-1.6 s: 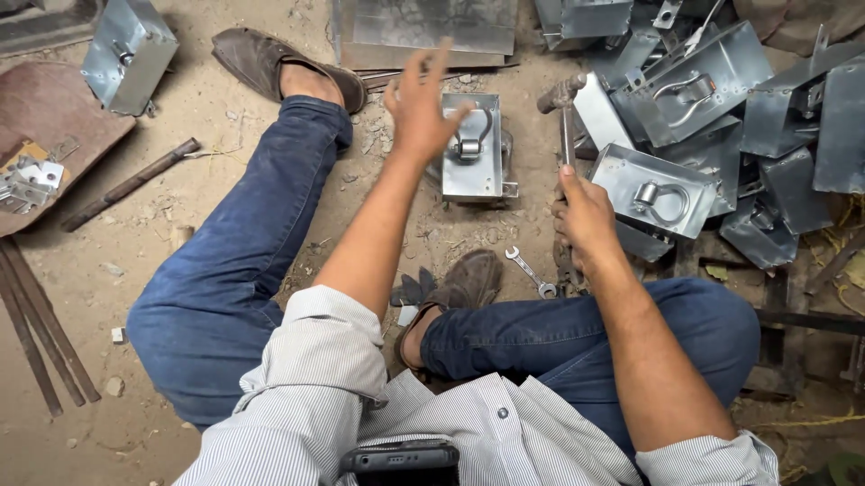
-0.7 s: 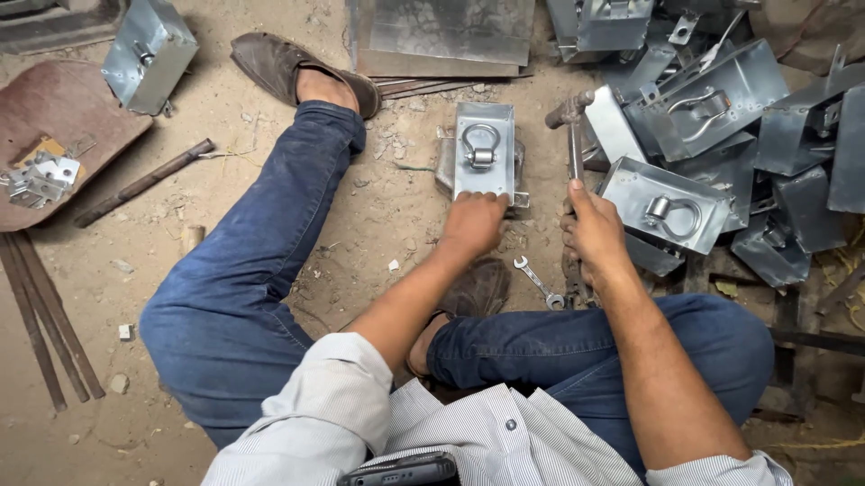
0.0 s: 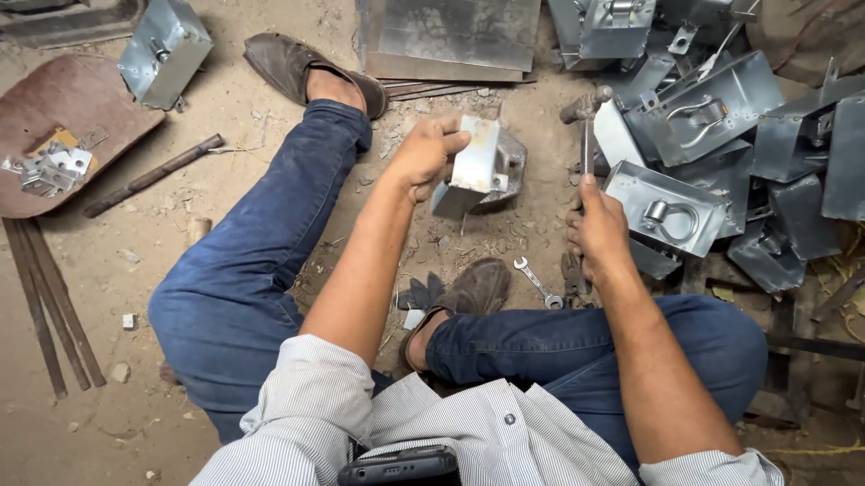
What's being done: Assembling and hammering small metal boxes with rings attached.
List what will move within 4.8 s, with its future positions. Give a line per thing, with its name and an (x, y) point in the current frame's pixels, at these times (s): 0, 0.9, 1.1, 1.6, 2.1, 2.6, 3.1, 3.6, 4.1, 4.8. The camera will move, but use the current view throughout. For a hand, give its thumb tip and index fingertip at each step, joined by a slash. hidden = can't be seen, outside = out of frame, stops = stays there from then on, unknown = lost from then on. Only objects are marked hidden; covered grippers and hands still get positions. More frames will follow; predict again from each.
metal box with ring: (469, 165) (483, 158) (483, 151) (487, 155) (482, 154) (278, 93) outside stops
ball-peen hammer: (588, 149) (573, 151) (580, 165) (539, 169) (583, 160) (523, 215) (524, 217) (519, 208) (513, 209) (491, 199)
metal box with ring: (665, 209) (665, 209) (665, 209) (665, 209) (665, 209) (665, 209) (665, 209) (665, 209) (665, 209) (695, 224)
left hand: (470, 136)/(483, 130) (475, 140)/(478, 126) (478, 138)/(477, 135) (482, 137)/(482, 138) (498, 153)/(493, 129) (291, 144)/(299, 101) outside (435, 186)/(432, 150) (501, 267)/(496, 246) (474, 226)/(478, 234)
right hand: (592, 175)/(576, 204) (582, 184)/(565, 206) (581, 203)/(566, 231) (557, 199)/(559, 217) (586, 196)/(570, 210) (534, 236)/(544, 258) (530, 240)/(544, 259) (515, 237)/(532, 240) (514, 260)/(517, 232) (640, 249)/(645, 224)

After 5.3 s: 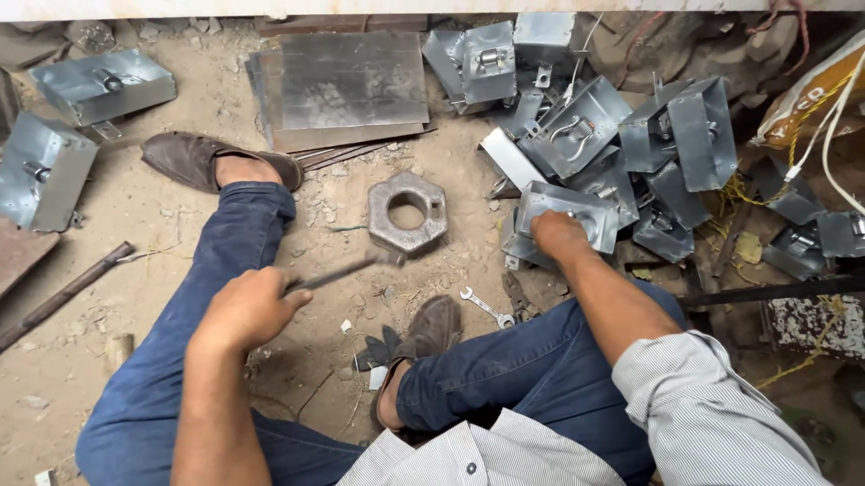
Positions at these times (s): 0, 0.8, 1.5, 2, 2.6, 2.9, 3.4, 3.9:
ball-peen hammer: (338, 274) (318, 321) (335, 282) (338, 307) (305, 304) stops
metal box with ring: (568, 217) (555, 232) (534, 241) (538, 228) (477, 235) (464, 241) (466, 241) (476, 232)
metal box with ring and tab: (531, 250) (508, 248) (488, 246) (501, 254) (450, 277) (450, 283) (457, 286) (459, 279)
left hand: (311, 295)/(299, 292) (306, 321)/(298, 316) (342, 249)/(344, 260) (354, 269)/(343, 275) (458, 289)/(422, 240) (452, 272)/(424, 241) (453, 271)/(431, 237) (455, 264)/(443, 233)
right hand: (544, 234)/(542, 230) (521, 229)/(535, 223) (506, 253)/(556, 182) (519, 259)/(549, 178) (489, 278)/(482, 186) (486, 283)/(468, 195) (470, 281)/(470, 197) (474, 272)/(494, 189)

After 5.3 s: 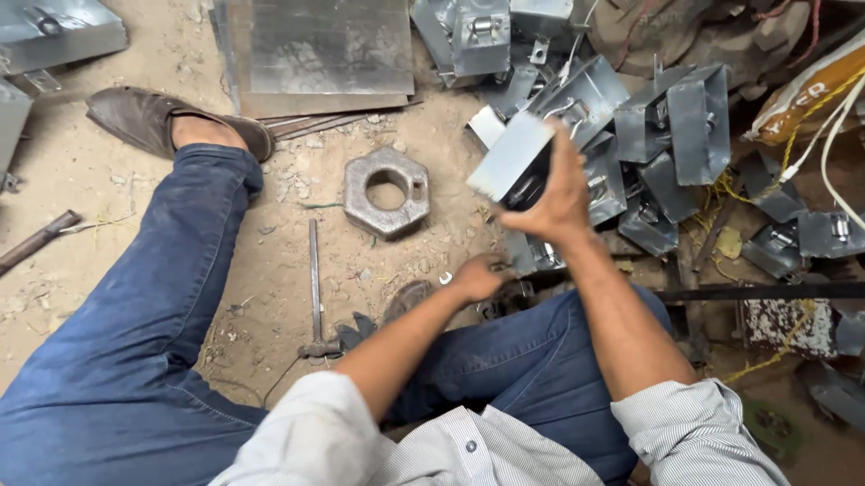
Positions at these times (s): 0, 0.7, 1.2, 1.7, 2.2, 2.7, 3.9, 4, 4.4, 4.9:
ball-peen hammer: (315, 290) (315, 290) (315, 290) (315, 290) (315, 290) (284, 301) (339, 372) (341, 378) (351, 326) (331, 221)
metal box with ring: (515, 162) (425, 224) (372, 187) (377, 190) stops
left hand: (513, 274)/(504, 257) (416, 252)/(397, 231) (375, 224)/(355, 209) (368, 242)/(353, 225) (329, 249)/(308, 245) (318, 282)/(308, 278) (403, 308)/(394, 293) (413, 325)/(403, 310) (386, 282)/(383, 267) (395, 211)/(393, 184)
right hand: (496, 207)/(553, 121) (447, 250)/(381, 239) (440, 225)/(417, 155) (444, 236)/(418, 176) (389, 323)/(372, 284) (403, 305)/(387, 271) (415, 278)/(418, 299) (421, 308)/(429, 319) (412, 288)/(425, 293) (413, 258)/(411, 252)

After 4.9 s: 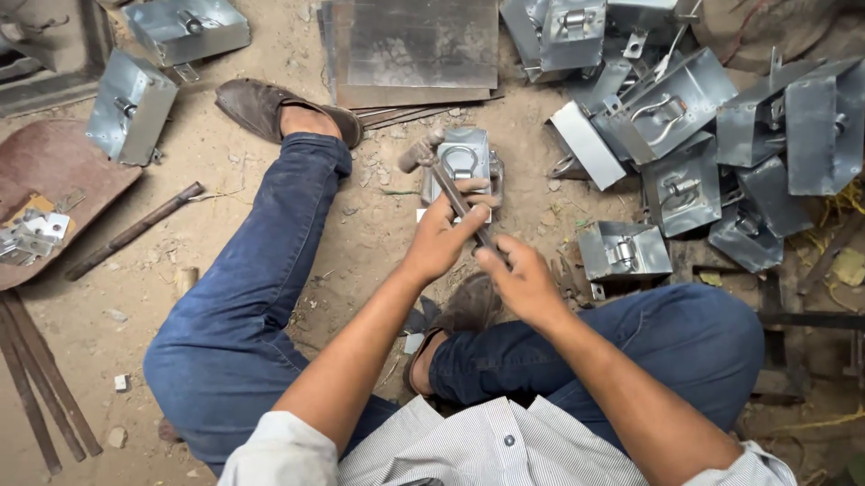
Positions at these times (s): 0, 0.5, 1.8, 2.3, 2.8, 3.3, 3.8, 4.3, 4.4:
ball-peen hammer: (457, 200) (594, 155) (603, 143) (542, 178) (479, 215) (463, 212) (483, 204) (535, 230) (539, 227)
metal box with ring: (461, 165) (474, 181) (466, 189) stops
left hand: (473, 208)/(472, 182) (472, 158)/(467, 149) (459, 163)/(456, 150) (474, 237)/(459, 206) (479, 239)/(469, 221) (482, 241)/(469, 227) (486, 242)/(469, 223) (465, 218)/(470, 205) (474, 212)/(478, 199)
right hand: (484, 256)/(482, 250) (562, 205)/(560, 219) (539, 215)/(545, 237) (529, 214)/(535, 237) (512, 235)/(508, 251) (502, 234)/(504, 232) (508, 230)/(511, 231) (536, 248)/(539, 241) (535, 247)/(539, 248)

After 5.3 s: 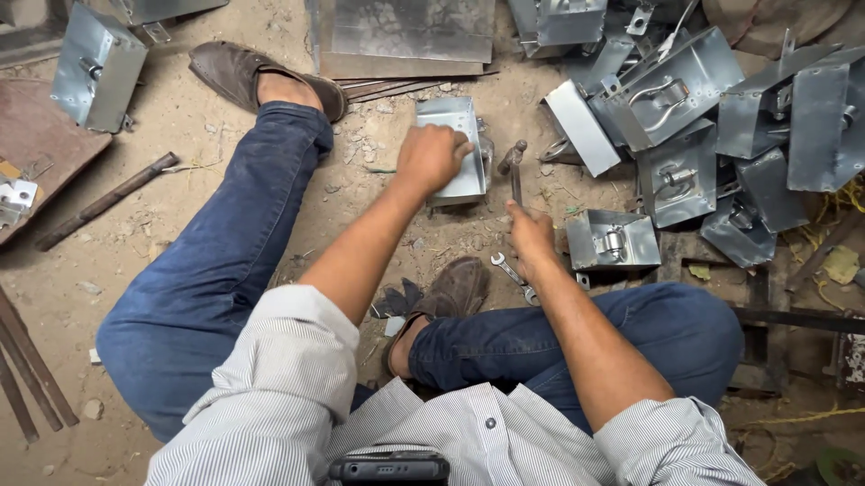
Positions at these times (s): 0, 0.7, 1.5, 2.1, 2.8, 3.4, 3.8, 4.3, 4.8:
ball-peen hammer: (516, 189) (519, 178) (487, 194) (541, 162) (526, 184) (574, 154) (550, 156) (510, 188) (520, 172)
metal box with ring: (450, 149) (461, 141) (463, 149) (466, 153) (467, 155) (445, 151) (443, 156) (448, 142) (438, 124)
left hand: (473, 149)/(465, 152) (476, 196)/(460, 169) (471, 212)/(461, 186) (473, 217)/(463, 186) (475, 217)/(464, 188) (452, 197)/(463, 187) (447, 206)/(458, 190) (468, 202)/(451, 171) (456, 181)/(443, 158)
right hand: (510, 202)/(507, 212) (524, 189)/(514, 207) (501, 215)/(508, 211) (531, 199)/(536, 217) (528, 215)/(534, 220) (567, 189)/(551, 212) (549, 188)/(533, 212) (516, 214)/(518, 222) (527, 205)/(532, 216)

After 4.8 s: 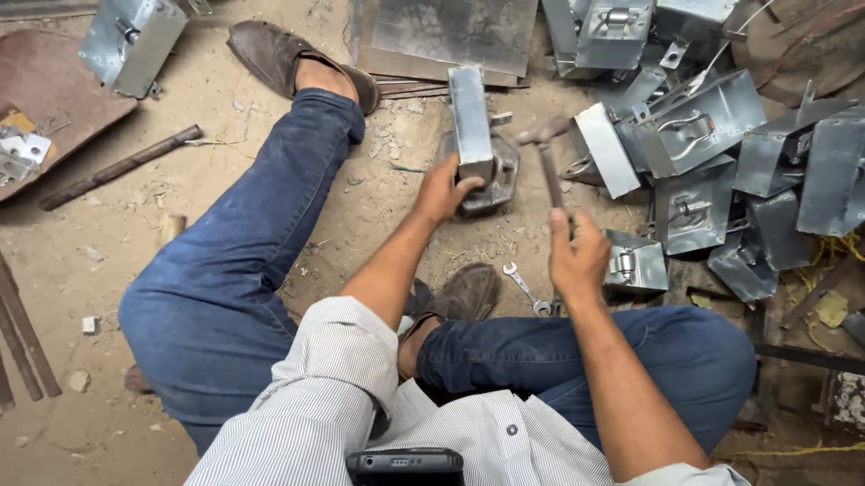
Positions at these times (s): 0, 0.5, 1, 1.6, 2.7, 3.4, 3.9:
ball-peen hammer: (551, 178) (521, 183) (706, 133) (550, 158) (544, 174) (573, 151) (485, 168)
metal box with ring: (470, 124) (466, 128) (472, 128) (467, 116) (474, 152) stops
left hand: (481, 183)/(471, 159) (480, 189)/(472, 162) (483, 190)/(477, 168) (486, 178)/(476, 163) (484, 215)/(499, 183) (494, 209)/(481, 176) (479, 201)/(479, 196)
right hand: (555, 211)/(558, 223) (525, 210)/(536, 221) (617, 181)/(617, 161) (549, 194)/(560, 182) (552, 190)/(532, 206) (578, 173)/(554, 193) (509, 198)/(509, 198)

